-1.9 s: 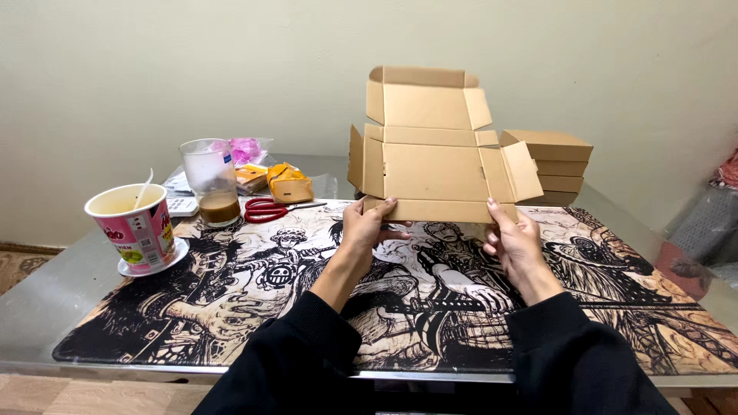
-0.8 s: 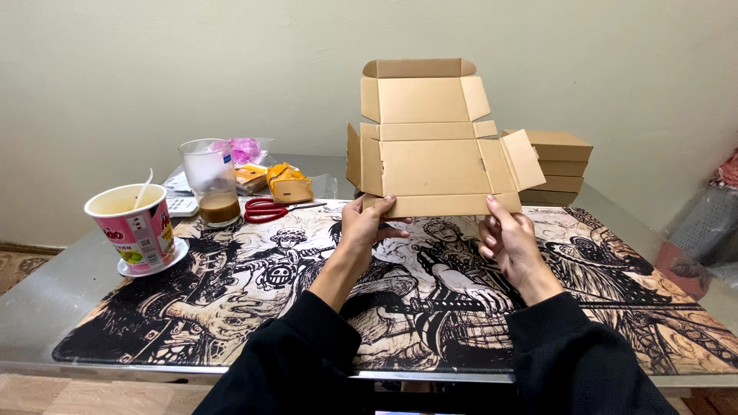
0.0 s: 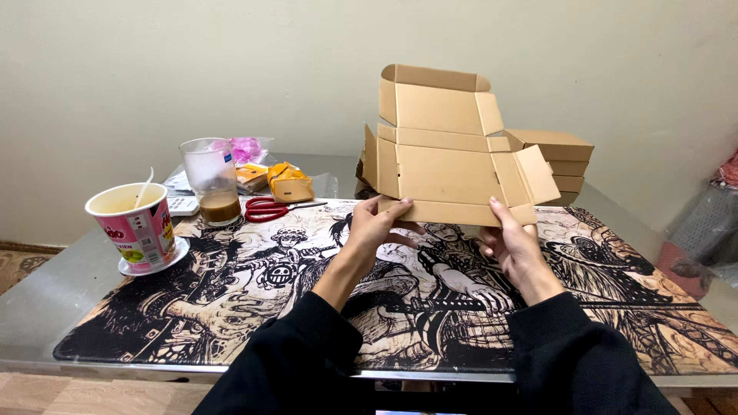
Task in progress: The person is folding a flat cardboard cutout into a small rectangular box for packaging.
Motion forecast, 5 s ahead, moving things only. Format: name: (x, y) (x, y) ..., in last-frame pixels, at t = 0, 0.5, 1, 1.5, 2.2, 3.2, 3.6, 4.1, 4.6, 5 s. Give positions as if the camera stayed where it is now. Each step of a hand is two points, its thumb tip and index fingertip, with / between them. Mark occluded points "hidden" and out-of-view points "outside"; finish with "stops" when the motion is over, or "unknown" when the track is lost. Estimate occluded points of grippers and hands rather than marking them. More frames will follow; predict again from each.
flat cardboard box cutout: (446, 149) (460, 145) (457, 150) (457, 145) (454, 148) (448, 150) (450, 151) (440, 152) (439, 150) (440, 135)
left hand: (411, 201)/(410, 200) (424, 212)/(423, 214) (423, 213)/(425, 219) (411, 206)/(413, 212) (410, 202)/(406, 205) (407, 202)/(400, 209) (420, 208)/(414, 214) (408, 200)/(399, 215) (408, 195)/(402, 207) (412, 195)/(403, 204)
right hand: (489, 196)/(489, 206) (508, 191)/(516, 208) (506, 192)/(511, 207) (500, 194)/(506, 204) (499, 193)/(504, 202) (496, 196)/(500, 202) (501, 194)/(504, 201) (492, 196)/(497, 200) (501, 196)/(500, 204) (499, 198)/(502, 203)

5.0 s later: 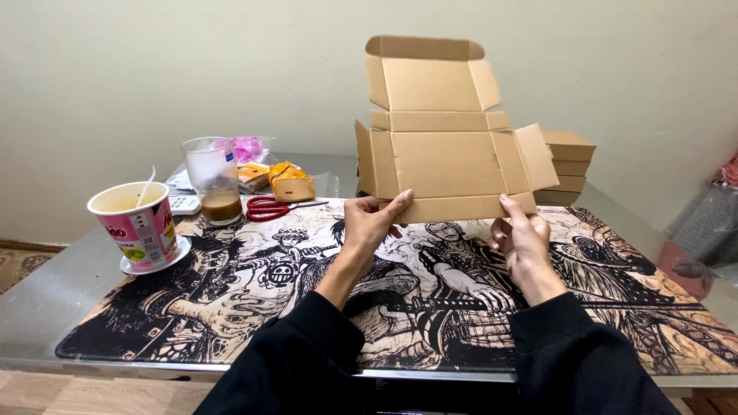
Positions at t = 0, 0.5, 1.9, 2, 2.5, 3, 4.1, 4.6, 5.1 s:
flat cardboard box cutout: (442, 134) (446, 131) (446, 142) (445, 143) (451, 140) (455, 144) (455, 153) (474, 144) (474, 144)
left hand: (413, 194)/(405, 203) (414, 198)/(406, 204) (414, 197)/(408, 206) (413, 197)/(407, 206) (416, 199)/(408, 209) (411, 200)/(401, 208) (422, 206)/(412, 209) (412, 201)/(410, 208) (421, 207)/(419, 212)
right hand: (501, 197)/(503, 203) (502, 200)/(510, 205) (495, 201)/(500, 203) (492, 200)/(498, 202) (487, 204)/(494, 206) (475, 210)/(480, 208) (472, 213)/(477, 213) (470, 213)/(479, 210) (464, 214)/(473, 215)

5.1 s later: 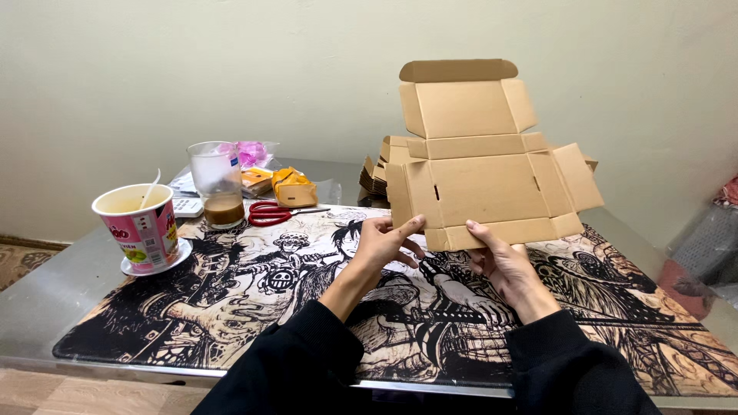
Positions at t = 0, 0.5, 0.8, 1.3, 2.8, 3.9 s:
flat cardboard box cutout: (479, 158) (460, 165) (451, 155) (433, 164) (405, 166) (403, 169)
left hand: (424, 218)/(422, 223) (404, 206)/(398, 214) (432, 233)/(426, 230) (413, 214)/(412, 221) (401, 196)/(389, 203) (421, 222)/(421, 231)
right hand: (467, 226)/(475, 227) (460, 238)/(472, 236) (481, 215)/(488, 223) (478, 213)/(481, 224) (460, 223)/(464, 241) (469, 213)/(473, 220)

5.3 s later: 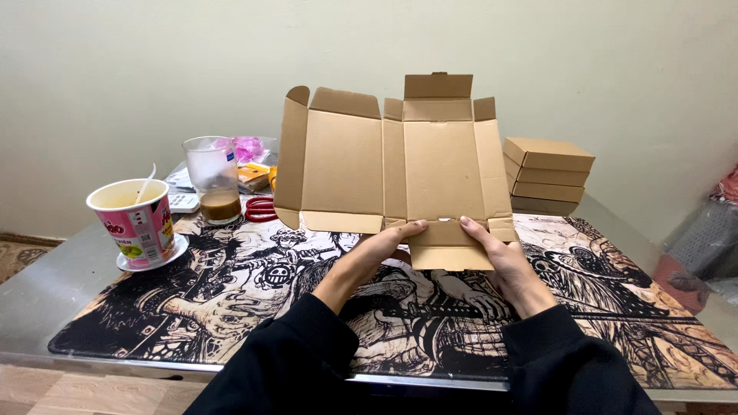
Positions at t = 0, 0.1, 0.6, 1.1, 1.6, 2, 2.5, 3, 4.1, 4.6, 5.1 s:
flat cardboard box cutout: (402, 167) (401, 166) (380, 166) (376, 177) (377, 176) (379, 180) (380, 175) (371, 177) (381, 184) (398, 178) (409, 172)
left hand: (429, 226)/(430, 223) (428, 226)/(430, 224) (417, 210)/(413, 221) (424, 213)/(406, 226) (429, 225)/(412, 230) (430, 224)/(416, 223) (433, 225)/(423, 223) (431, 222)/(419, 230) (446, 231)/(434, 244) (432, 202)/(423, 207) (423, 218)/(424, 226)
right hand: (457, 223)/(471, 210) (458, 222)/(471, 209) (458, 225)/(455, 230) (464, 221)/(460, 227) (467, 217)/(463, 226) (461, 220)/(463, 228) (463, 222)/(466, 224) (445, 234)/(443, 235) (451, 226)/(456, 231) (459, 217)/(467, 223) (460, 219)/(473, 228)

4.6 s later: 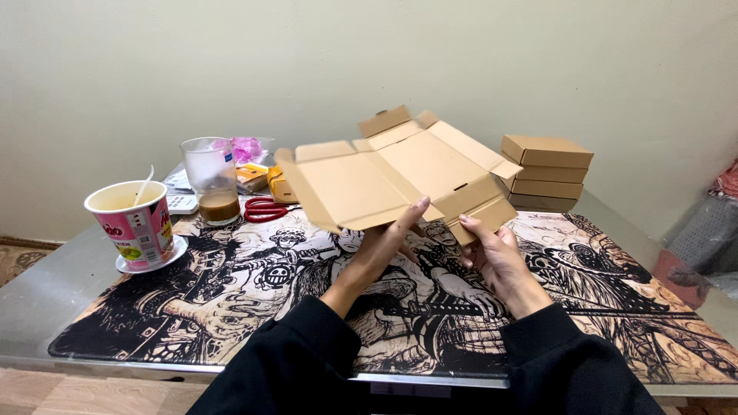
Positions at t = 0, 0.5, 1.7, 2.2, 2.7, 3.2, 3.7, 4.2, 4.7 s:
flat cardboard box cutout: (397, 175) (407, 169) (441, 163) (445, 162) (462, 166) (473, 172) (479, 173) (491, 167) (498, 166)
left hand: (431, 199)/(422, 204) (422, 215)/(423, 224) (427, 216)/(422, 214) (435, 218)/(438, 218) (442, 226)/(443, 223) (431, 217)/(426, 219) (431, 217)/(426, 220) (425, 208)/(418, 215) (422, 203)/(417, 216)
right hand: (458, 214)/(466, 220) (459, 216)/(472, 225) (466, 213)/(465, 225) (463, 205)/(445, 222) (466, 213)/(466, 224) (480, 207)/(479, 219) (475, 207)/(471, 221) (469, 208)/(469, 225) (463, 212)/(463, 218)

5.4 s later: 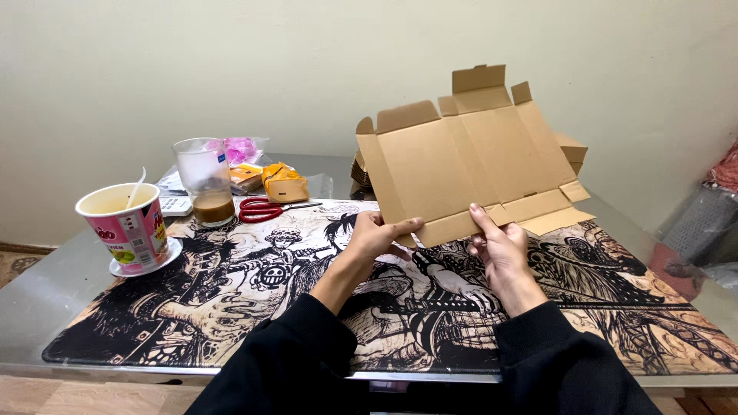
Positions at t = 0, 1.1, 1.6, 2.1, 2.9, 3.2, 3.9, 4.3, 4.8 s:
flat cardboard box cutout: (470, 159) (467, 152) (467, 145) (465, 147) (437, 143) (443, 148) (450, 155) (439, 159) (431, 169)
left hand: (422, 222)/(415, 221) (433, 228)/(426, 223) (428, 224)/(421, 221) (418, 211)/(411, 215) (423, 218)/(412, 220) (414, 210)/(408, 215) (411, 208)/(407, 214) (406, 203)/(398, 208) (405, 202)/(397, 208)
right hand: (469, 206)/(479, 220) (471, 204)/(472, 213) (447, 210)/(453, 219) (445, 213)/(450, 224) (461, 206)/(463, 217) (465, 206)/(466, 216) (465, 207)/(466, 215) (461, 208)/(462, 221) (462, 213)/(464, 225)

